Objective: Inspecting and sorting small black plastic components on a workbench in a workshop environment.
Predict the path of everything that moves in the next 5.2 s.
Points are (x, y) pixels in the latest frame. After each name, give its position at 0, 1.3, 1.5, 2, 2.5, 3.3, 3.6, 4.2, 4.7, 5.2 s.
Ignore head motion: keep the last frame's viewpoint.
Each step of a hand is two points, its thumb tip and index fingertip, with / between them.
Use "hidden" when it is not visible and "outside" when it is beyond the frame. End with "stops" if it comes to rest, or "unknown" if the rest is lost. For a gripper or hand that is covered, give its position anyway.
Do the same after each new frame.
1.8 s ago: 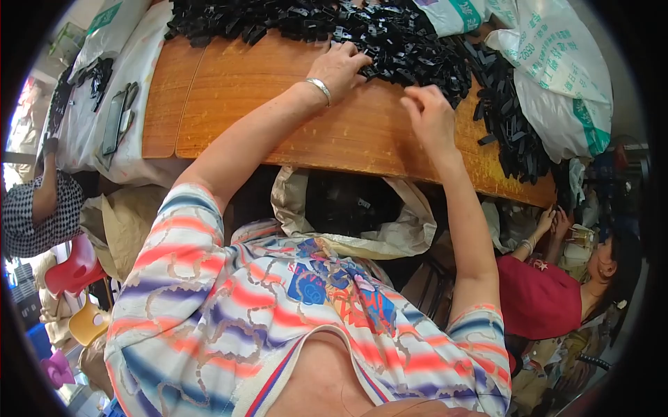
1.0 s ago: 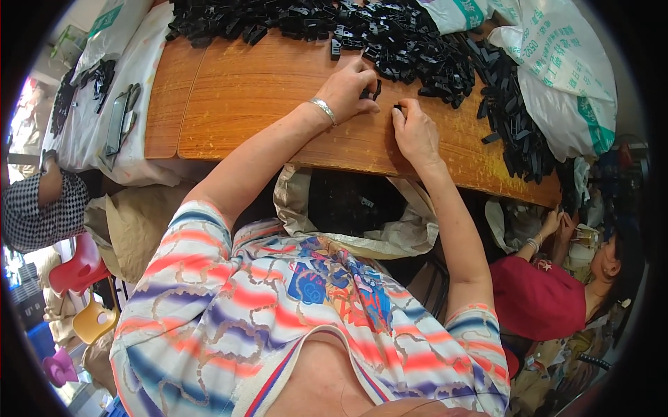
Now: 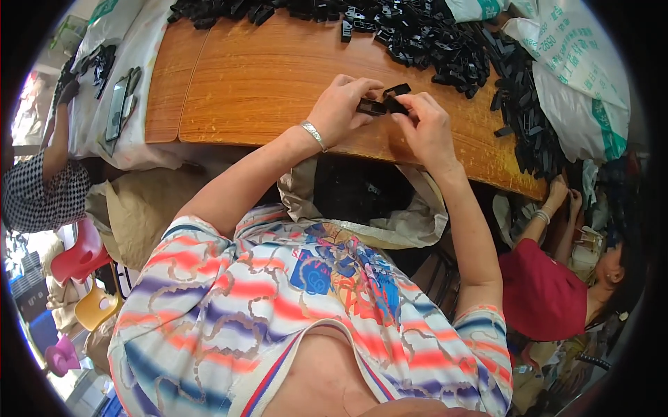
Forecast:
black plastic housing: (397, 91) (399, 94) (393, 97) (385, 103) (386, 102) (377, 144) hidden hidden hidden hidden
black plastic insert: hidden hidden hidden (404, 77) (404, 77) (404, 77) (399, 69) (407, 117) (405, 93) (378, 93)
black plastic housing: hidden hidden hidden hidden hidden hidden hidden (384, 59) (379, 90) (371, 88)
left hand: (370, 114)/(381, 85) (396, 110)/(389, 89) (383, 99)/(381, 87) (374, 105)/(377, 92) (372, 102)/(373, 89) (371, 103)/(377, 91) (376, 40)/(383, 34) (379, 60)/(377, 52) (373, 95)/(378, 82) (367, 93)/(368, 80)
right hand: (396, 115)/(398, 99) (413, 73)/(415, 65) (406, 63)/(407, 53) (423, 91)/(424, 87) (411, 98)/(415, 90) (392, 116)/(396, 111) (403, 81)/(395, 71) (416, 103)/(419, 100) (403, 102)/(408, 89) (381, 101)/(381, 87)

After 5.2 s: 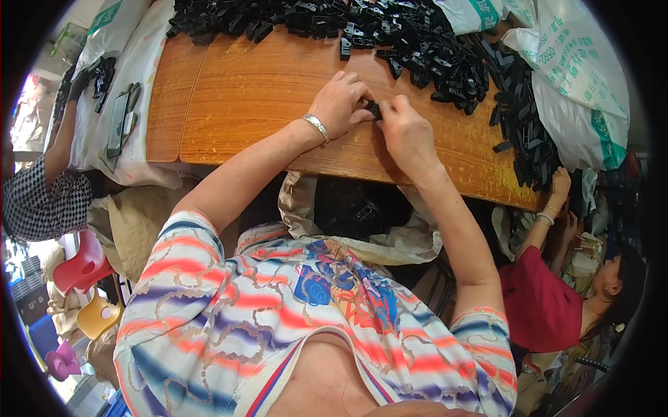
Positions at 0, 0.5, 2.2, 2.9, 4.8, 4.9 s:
black plastic housing: (371, 107) (378, 186) hidden hidden hidden hidden
black plastic housing: (345, 48) (341, 46) (370, 102) hidden hidden hidden
left hand: (367, 112)/(367, 98) (352, 52)/(336, 46) (365, 104)/(366, 91) (353, 50)/(364, 37) (353, 113)/(353, 101) (355, 114)/(357, 98)
right hand: (380, 120)/(380, 106) (389, 190)/(389, 175) (379, 111)/(376, 95) (389, 124)/(391, 116) (365, 118)/(362, 104) (369, 118)/(365, 100)

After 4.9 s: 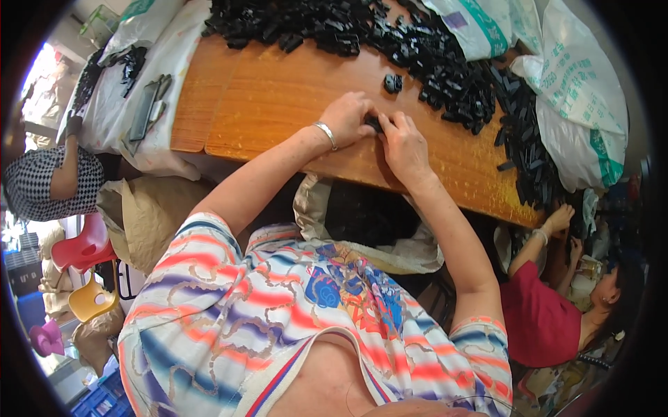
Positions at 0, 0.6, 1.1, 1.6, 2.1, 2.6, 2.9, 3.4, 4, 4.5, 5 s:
black plastic housing: hidden (358, 56) (375, 106) (369, 121) (364, 119) (367, 125) hidden hidden hidden hidden hidden
black plastic insert: (397, 83) (397, 83) (396, 85) (391, 110) (379, 119) hidden hidden hidden hidden hidden hidden
black plastic housing: hidden hidden (370, 78) (370, 78) (370, 78) (370, 78) (364, 77) (365, 97) (358, 104) (354, 100) hidden
black plastic insert: (388, 83) (388, 83) (388, 83) (388, 83) (388, 83) (388, 83) (388, 83) (382, 88) (377, 103) hidden hidden
left hand: (371, 127)/(373, 112) (356, 60)/(358, 51) (375, 100)/(374, 94) (368, 125)/(366, 112) (362, 126)/(362, 115) (364, 134)/(366, 121) (351, 90)/(370, 78) (359, 104)/(364, 92) (357, 111)/(357, 97) (360, 108)/(359, 95) (329, 58)/(334, 45)
right hand: (384, 132)/(380, 114) (387, 177)/(388, 168) (404, 86)/(397, 74) (395, 115)/(398, 106) (380, 123)/(379, 113) (379, 138)/(380, 127) (382, 203)/(384, 188) (389, 91)/(382, 84) (380, 109)/(380, 98) (370, 108)/(365, 99) (392, 195)/(391, 180)

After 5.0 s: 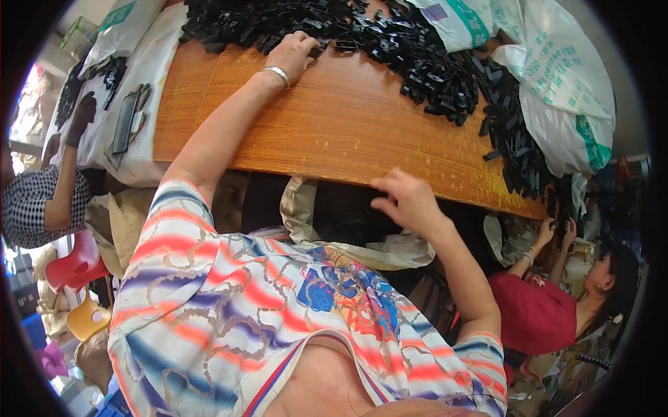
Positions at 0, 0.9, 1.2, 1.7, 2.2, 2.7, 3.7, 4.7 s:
black plastic housing: (316, 50) (366, 118) (368, 120) (361, 120) hidden hidden hidden hidden
black plastic housing: hidden hidden hidden hidden hidden (336, 66) (349, 108) (343, 104)
left hand: (314, 58)/(319, 45) (358, 124)/(363, 109) (358, 124)/(360, 111) (357, 124)/(359, 111) (323, 58)/(330, 42) (336, 68)/(327, 63) (338, 108)/(344, 96) (343, 96)/(335, 95)
right hand: (381, 194)/(379, 179) (403, 115)/(403, 103) (397, 111)/(400, 99) (373, 130)/(369, 113) (379, 212)/(377, 196) (386, 116)/(389, 105) (367, 121)/(372, 111) (356, 115)/(358, 101)

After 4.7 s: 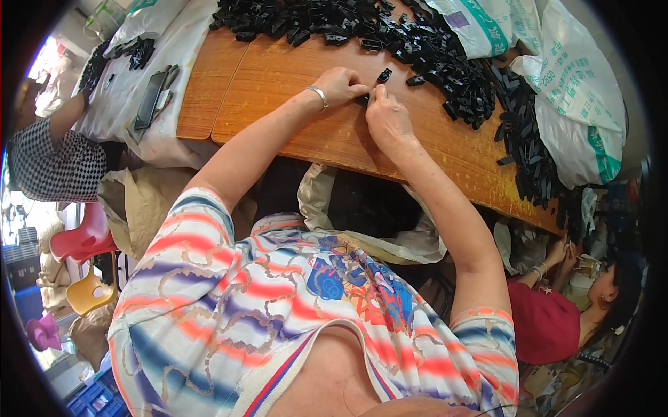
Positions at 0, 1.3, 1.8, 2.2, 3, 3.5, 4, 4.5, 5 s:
black plastic insert: (384, 76) (392, 86) (369, 90) hidden hidden hidden hidden hidden hidden
black plastic housing: hidden (361, 85) (358, 88) (365, 101) hidden hidden hidden hidden hidden
black plastic insert: (415, 80) (415, 80) (415, 80) (415, 80) (414, 82) (414, 93) (408, 103) (401, 91) (404, 116)
black plastic housing: hidden hidden hidden hidden (359, 55) (373, 71) (370, 79) (373, 76) (376, 103)
left hand: (363, 92)/(356, 90) (355, 87)/(356, 74) (353, 94)/(354, 81) (356, 101)/(356, 90) (353, 61)/(353, 48) (364, 68)/(368, 57) (367, 84)/(368, 71) (371, 83)/(378, 73) (377, 111)/(379, 99)
right hand: (375, 110)/(378, 97) (389, 89)/(397, 80) (371, 93)/(367, 84) (372, 109)/(367, 97) (419, 90)/(418, 83) (412, 99)/(412, 87) (403, 108)/(407, 99) (401, 95)/(399, 85) (410, 113)/(411, 112)

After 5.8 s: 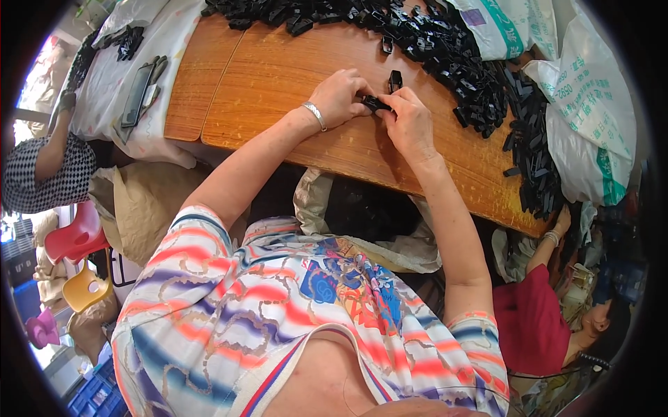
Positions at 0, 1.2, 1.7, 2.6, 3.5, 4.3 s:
black plastic housing: (371, 102) (379, 120) hidden hidden hidden hidden
black plastic housing: (395, 81) (395, 81) (395, 75) (389, 109) (371, 201) hidden
black plastic insert: hidden hidden hidden (471, 133) (471, 133) (427, 128)
black plastic housing: (386, 45) (386, 45) (386, 45) (386, 45) (386, 44) (392, 97)
left hand: (366, 110)/(368, 96) (369, 106)/(365, 101) (403, 84)/(394, 65) (380, 111)/(382, 98) (388, 52)/(384, 40) (386, 99)/(390, 90)
right hand: (384, 110)/(381, 97) (380, 130)/(382, 116) (439, 150)/(445, 141) (419, 123)/(422, 111) (383, 210)/(385, 192) (423, 135)/(432, 125)

